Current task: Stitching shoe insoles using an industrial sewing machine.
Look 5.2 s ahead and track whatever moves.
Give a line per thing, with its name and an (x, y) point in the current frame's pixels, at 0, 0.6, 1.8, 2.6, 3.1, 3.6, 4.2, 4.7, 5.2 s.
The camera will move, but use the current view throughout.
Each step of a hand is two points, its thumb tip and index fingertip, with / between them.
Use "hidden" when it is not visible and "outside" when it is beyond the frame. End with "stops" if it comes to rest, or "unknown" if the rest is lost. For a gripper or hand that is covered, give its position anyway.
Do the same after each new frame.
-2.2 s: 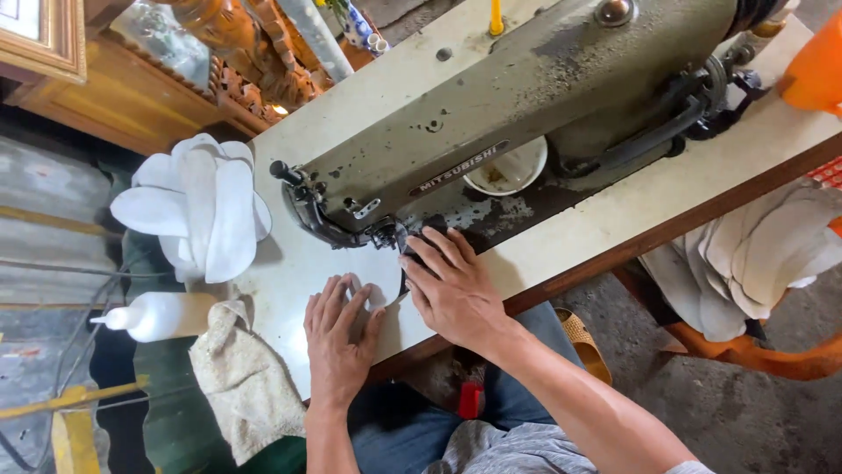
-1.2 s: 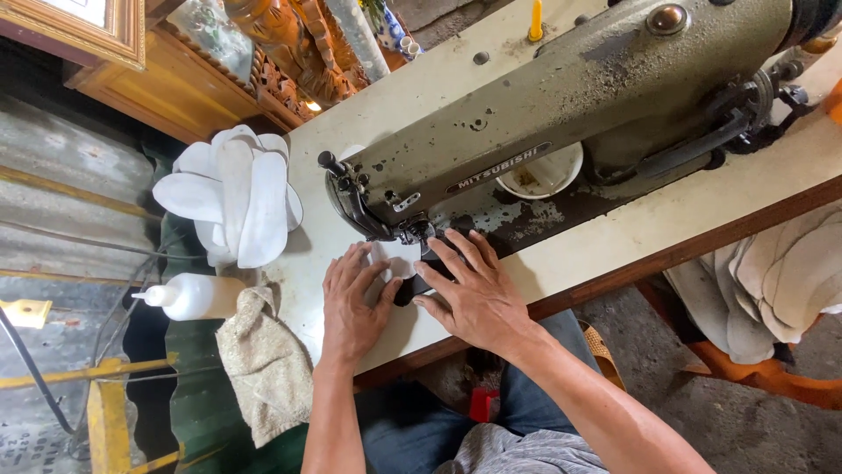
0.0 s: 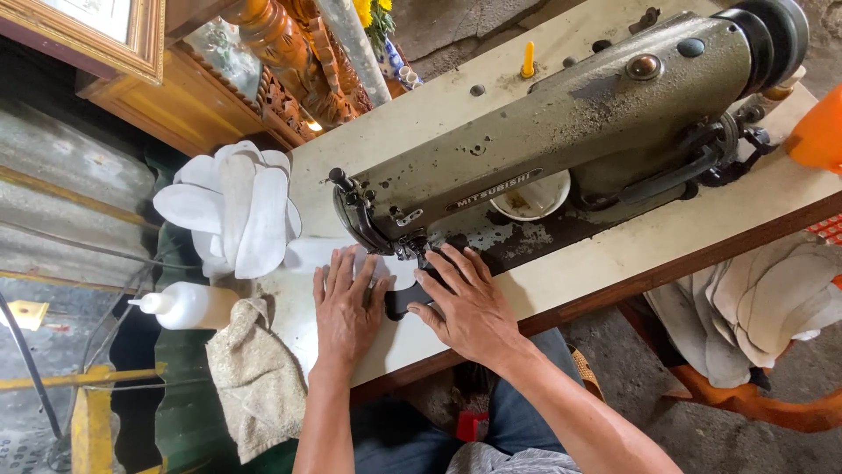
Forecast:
white shoe insole: (350, 259) (382, 298) (442, 289) (413, 288) (405, 278) (401, 268) (393, 260) (392, 257) (383, 236)
white shoe insole: (793, 298) (793, 298) (793, 298) (778, 302) (788, 321) (683, 326) (407, 338) (408, 361) (394, 354)
left hand: (387, 282)/(376, 261) (396, 332)/(375, 300) (471, 366)/(445, 338) (451, 334)/(425, 328) (431, 324)/(417, 312) (425, 299)/(404, 292) (405, 297)/(393, 280) (397, 297)/(391, 276) (395, 298)/(395, 279)
right hand: (410, 306)/(416, 276) (412, 306)/(424, 265) (634, 362)/(649, 333) (741, 337)/(767, 343) (819, 335)/(816, 338) unknown

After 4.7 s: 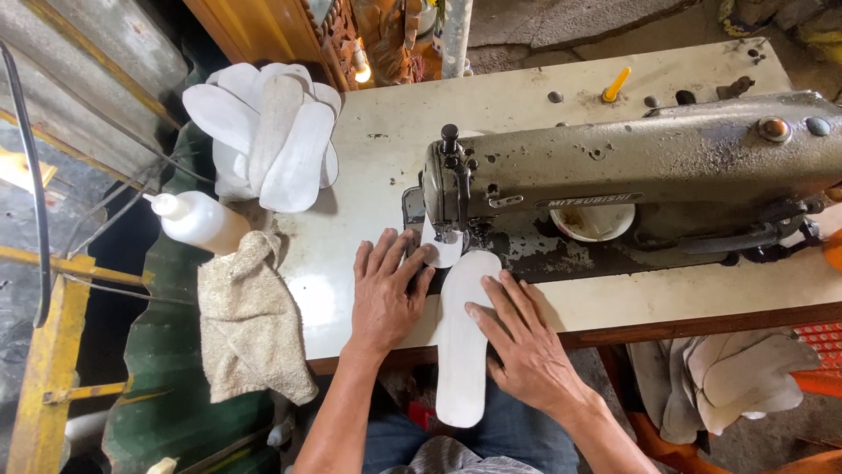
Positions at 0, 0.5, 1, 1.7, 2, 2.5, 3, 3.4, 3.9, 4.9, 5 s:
white shoe insole: (442, 229) (442, 205) (438, 182) (429, 171) (429, 171) (408, 155) (395, 161) (377, 179) (318, 123) (324, 126) (324, 126)
white shoe insole: (464, 337) (463, 326) (450, 314) (443, 320) (443, 309) (439, 299) (447, 295) (451, 293) (448, 280) (458, 279) (459, 278)
left hand: (430, 271)/(429, 248) (431, 271)/(433, 252) (431, 261)/(429, 246) (429, 269)/(429, 253) (420, 262)/(423, 244) (401, 199)/(391, 171) (396, 202)/(370, 171) (372, 218)/(356, 183) (293, 166)/(269, 132) (456, 327)/(436, 265) (454, 326)/(438, 264)
right hand: (495, 347)/(470, 306) (465, 333)/(454, 297) (462, 314)/(445, 294) (467, 305)/(445, 283) (458, 307)/(452, 286) (451, 315)/(445, 289) (448, 325)/(441, 284) (452, 324)/(445, 297) (458, 331)/(444, 288) (474, 301)/(458, 285) (474, 301)/(459, 286)

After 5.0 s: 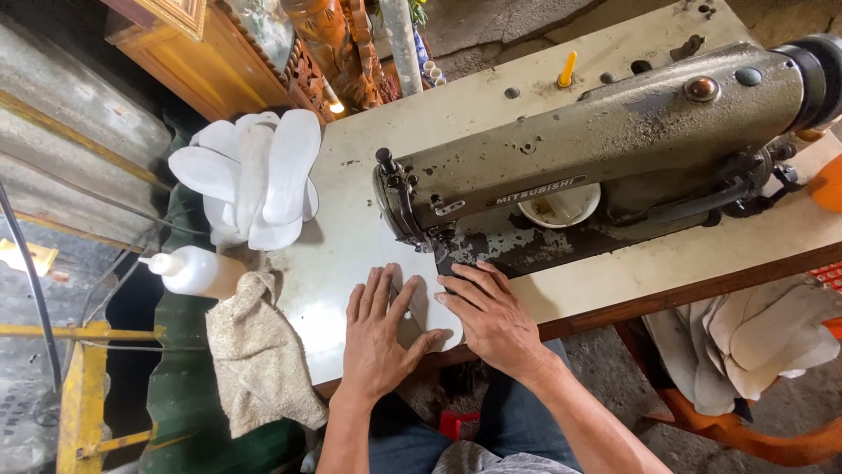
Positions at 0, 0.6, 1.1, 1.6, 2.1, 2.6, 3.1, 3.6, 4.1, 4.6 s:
white shoe insole: (421, 290) (421, 272) (420, 264) (420, 257) (410, 251) (406, 239) (400, 228) (375, 215) (358, 244) (360, 297)
left hand: (441, 334)/(416, 276) (440, 313)/(403, 258) (434, 300)/(401, 249) (418, 276)/(399, 235) (402, 258)/(402, 217) (401, 248)/(401, 209) (404, 248)/(401, 210) (412, 257)/(398, 228) (411, 282)/(398, 255) (412, 308)/(404, 275)
right hand: (454, 307)/(438, 294) (445, 305)/(440, 296) (443, 305)/(440, 291) (439, 308)/(438, 293) (426, 328)/(429, 286) (419, 323)/(429, 275) (408, 306)/(428, 264) (414, 301)/(427, 267) (420, 297)/(429, 266) (424, 292)/(429, 262)

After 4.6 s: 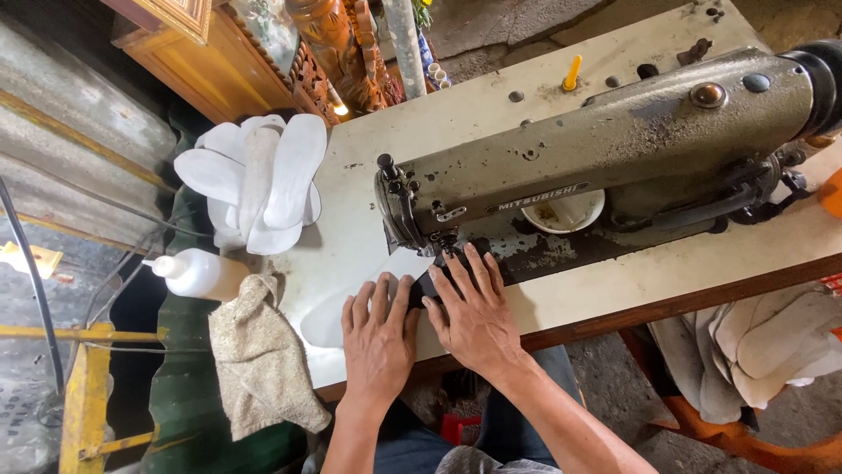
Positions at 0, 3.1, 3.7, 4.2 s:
white shoe insole: (362, 302) (409, 281) (410, 273) (417, 263)
left hand: (414, 313)/(405, 280) (405, 317)/(400, 302) (414, 315)/(411, 288) (413, 285)/(406, 251)
right hand: (425, 298)/(431, 267) (453, 302)/(453, 271) (449, 297)/(446, 270) (445, 295)/(443, 274)

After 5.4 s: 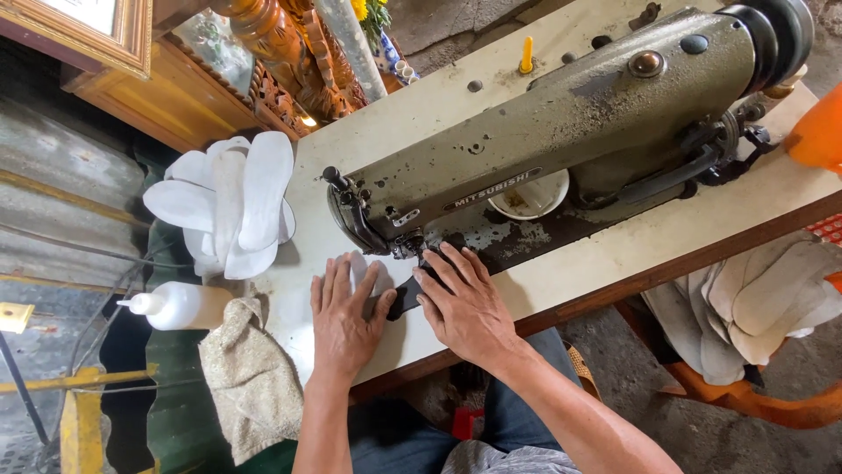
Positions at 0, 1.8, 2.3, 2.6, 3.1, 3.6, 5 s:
white shoe insole: (360, 274) (421, 286) (420, 285) (422, 283) (402, 280) (401, 279) (410, 264)
right hand: (418, 297)/(414, 274) (441, 296)/(433, 279) (440, 298)/(433, 280) (440, 298)/(432, 282) (440, 300)/(431, 287) (437, 304)/(430, 289) (429, 316)/(424, 281)

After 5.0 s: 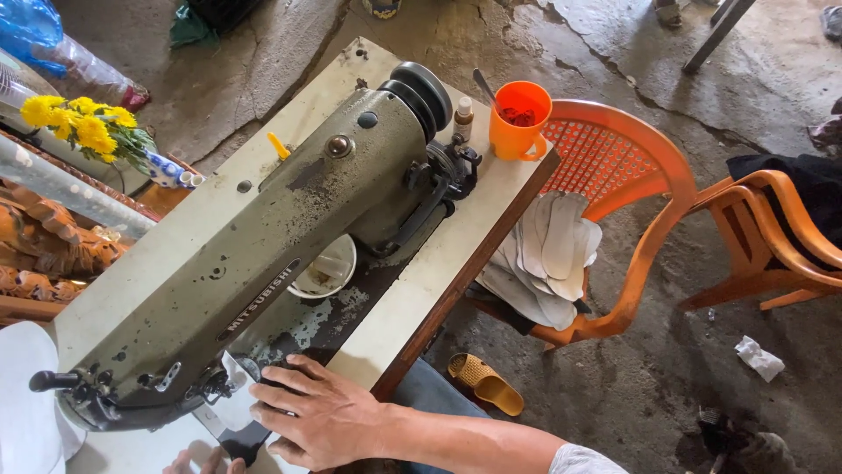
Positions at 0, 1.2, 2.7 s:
white shoe insole: (229, 402) (177, 398) (164, 458)
right hand: (272, 445)/(255, 408) (247, 443)/(234, 412) (404, 423)/(386, 402)

